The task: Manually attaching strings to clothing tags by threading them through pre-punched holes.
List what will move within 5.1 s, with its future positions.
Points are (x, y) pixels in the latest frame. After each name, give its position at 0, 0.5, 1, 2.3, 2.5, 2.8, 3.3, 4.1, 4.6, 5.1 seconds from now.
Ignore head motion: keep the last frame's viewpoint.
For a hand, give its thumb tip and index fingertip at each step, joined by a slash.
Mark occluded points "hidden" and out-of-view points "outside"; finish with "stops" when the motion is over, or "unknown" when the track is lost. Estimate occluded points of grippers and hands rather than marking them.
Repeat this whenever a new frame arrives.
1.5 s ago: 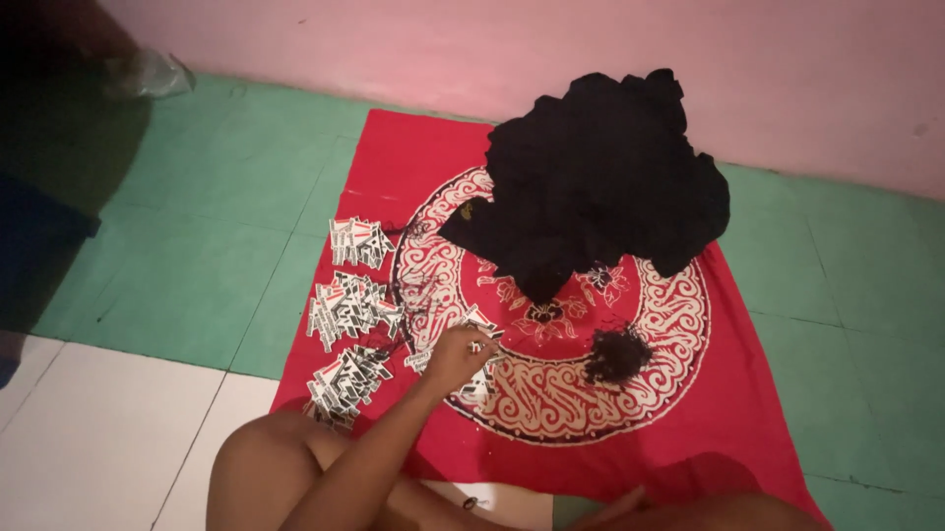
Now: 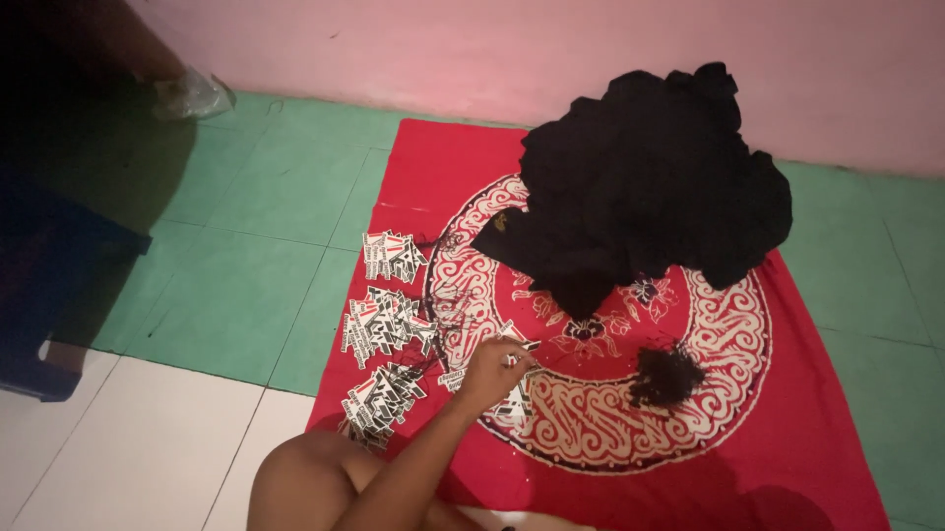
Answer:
black, white and red clothing tag: (521, 351) (515, 348) (510, 333) (500, 329) (505, 330) (511, 331) (512, 341) stops
thin black tag string: hidden hidden hidden (544, 309) (527, 321) (529, 329) (525, 338) stops
left hand: (531, 362)/(533, 360) (528, 352)/(528, 351) (517, 338)/(522, 339) (508, 342)/(493, 321) (512, 348)/(504, 329) (516, 340)/(511, 323) (526, 350)/(529, 336) (515, 345)/(524, 336) (517, 350)/(522, 335) (507, 345)/(513, 335)

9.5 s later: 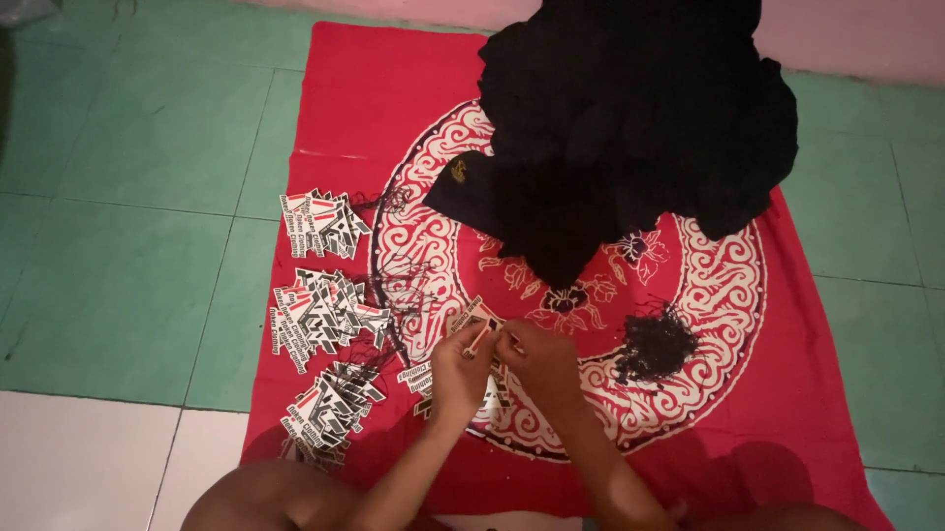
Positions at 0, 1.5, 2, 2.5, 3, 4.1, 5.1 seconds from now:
black, white and red clothing tag: (480, 329) (479, 331) (485, 331) (481, 328) (479, 325) (318, 298) (309, 322)
thin black tag string: (501, 329) (498, 327) (512, 334) (506, 352) (504, 344) (384, 297) hidden
left hand: (496, 337)/(500, 332) (498, 337)/(503, 324) (500, 337)/(495, 325) (495, 348)/(497, 339) (486, 340)/(486, 334) (335, 303)/(300, 293) (473, 344)/(470, 334)
right hand: (504, 334)/(503, 334) (499, 334)/(504, 329) (496, 346)/(501, 333) (502, 361)/(506, 356) (504, 348)/(499, 342) (591, 376)/(598, 349) (613, 378)/(615, 369)

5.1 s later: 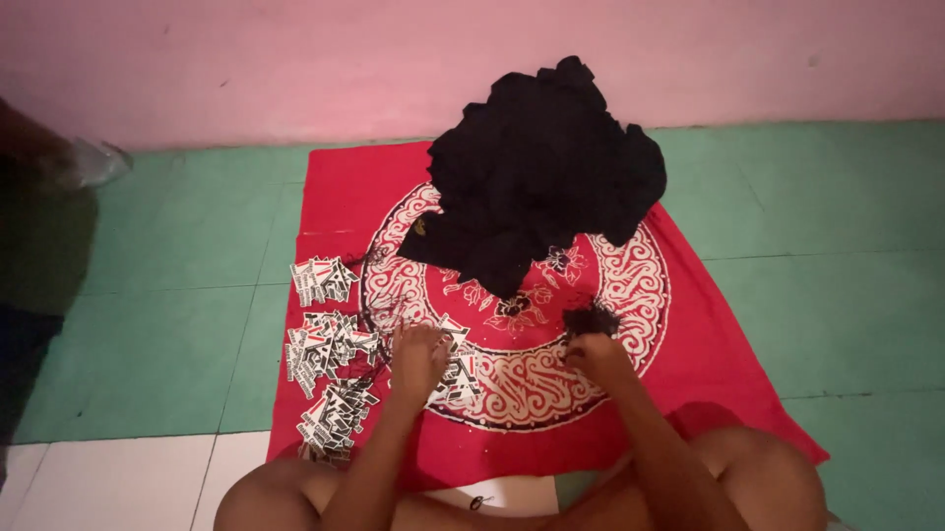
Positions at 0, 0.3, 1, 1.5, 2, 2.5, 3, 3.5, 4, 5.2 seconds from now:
black, white and red clothing tag: hidden (447, 336) (443, 336) (432, 355) (449, 333) (432, 320) (437, 324) (443, 328) stops
thin black tag string: hidden hidden (574, 308) (575, 271) (471, 322) (488, 286) (459, 306) (457, 316) stops
left hand: (448, 344)/(446, 340) (448, 344)/(445, 317) (446, 344)/(442, 344) (436, 353)/(432, 342) (449, 329)/(449, 313) (430, 317)/(430, 305) (441, 319)/(437, 309) (446, 320)/(445, 311) (459, 325)/(455, 317) (458, 323)/(455, 316)
right hand: (566, 360)/(567, 354) (566, 346)/(569, 342) (571, 310)/(573, 300) (572, 274)/(576, 264) (466, 321)/(466, 315) (481, 293)/(489, 283) (462, 309)/(460, 303) (459, 316)/(456, 313) (461, 327)/(463, 322) (461, 323)/(461, 321)

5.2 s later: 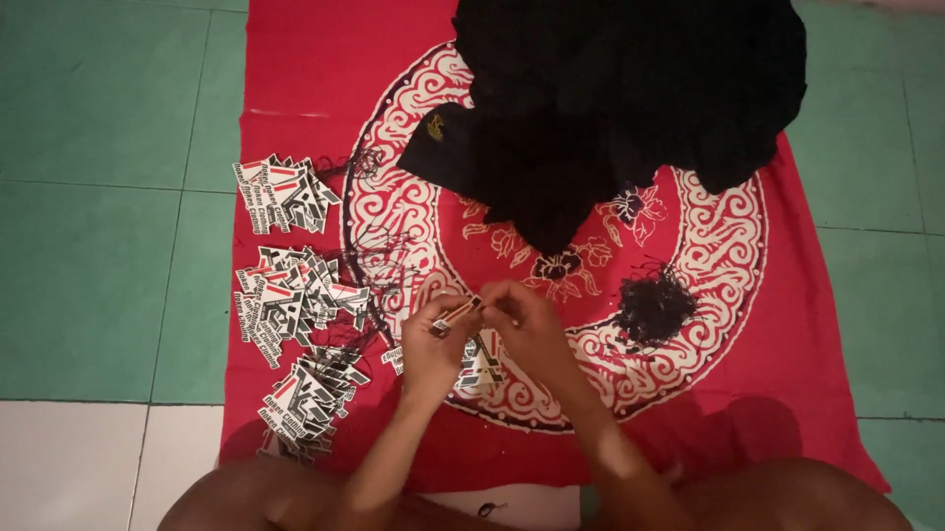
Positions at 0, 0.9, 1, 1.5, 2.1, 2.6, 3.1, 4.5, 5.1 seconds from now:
black, white and red clothing tag: (461, 313) (485, 215) (485, 215) (496, 203) (458, 317) (468, 297) (472, 301) (471, 289) (442, 282)
thin black tag string: (484, 302) hidden hidden hidden (490, 305) (493, 299) (496, 304) (496, 291) (516, 272)
left hand: (482, 311)/(479, 299) (460, 304)/(462, 296) (464, 303)/(462, 289) (490, 226)/(484, 183) (475, 326)/(467, 312) (492, 306)/(492, 305) (498, 311)/(498, 307) (487, 301)/(491, 288) (457, 285)/(458, 282)
right hand: (485, 307)/(485, 304) (510, 315)/(503, 313) (516, 304)/(509, 298) (538, 285)/(540, 277) (493, 311)/(489, 301) (492, 305)/(491, 291) (493, 309)/(492, 302) (490, 302)/(490, 293) (549, 265)/(546, 278)

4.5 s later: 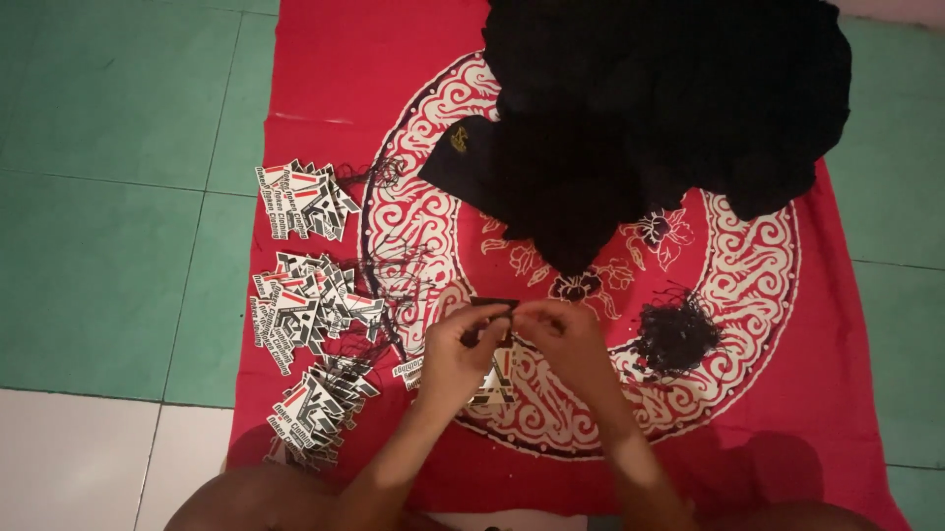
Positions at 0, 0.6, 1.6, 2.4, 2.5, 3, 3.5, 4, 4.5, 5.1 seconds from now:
black, white and red clothing tag: (490, 311) (461, 302) (488, 301) (504, 318) (503, 318) (500, 319) (477, 326) (373, 302) (312, 288) (298, 304)
thin black tag string: (515, 313) (537, 294) (520, 302) (525, 313) (525, 313) (522, 321) (515, 337) (414, 293) (369, 285) hidden
left hand: (506, 322)/(511, 310) (475, 304)/(477, 301) (480, 306)/(482, 301) (512, 328)/(515, 322) (511, 326)/(516, 326) (501, 326)/(505, 328) (479, 326)/(481, 329) (373, 298)/(365, 288) (296, 288)/(296, 281) (482, 331)/(472, 323)
right hand: (509, 323)/(509, 314) (572, 290)/(568, 302) (525, 313)/(522, 301) (520, 317)/(525, 315) (520, 320)/(526, 316) (508, 334)/(510, 326) (518, 330)/(524, 326) (503, 323)/(509, 311) (477, 338)/(473, 331) (649, 335)/(652, 319)

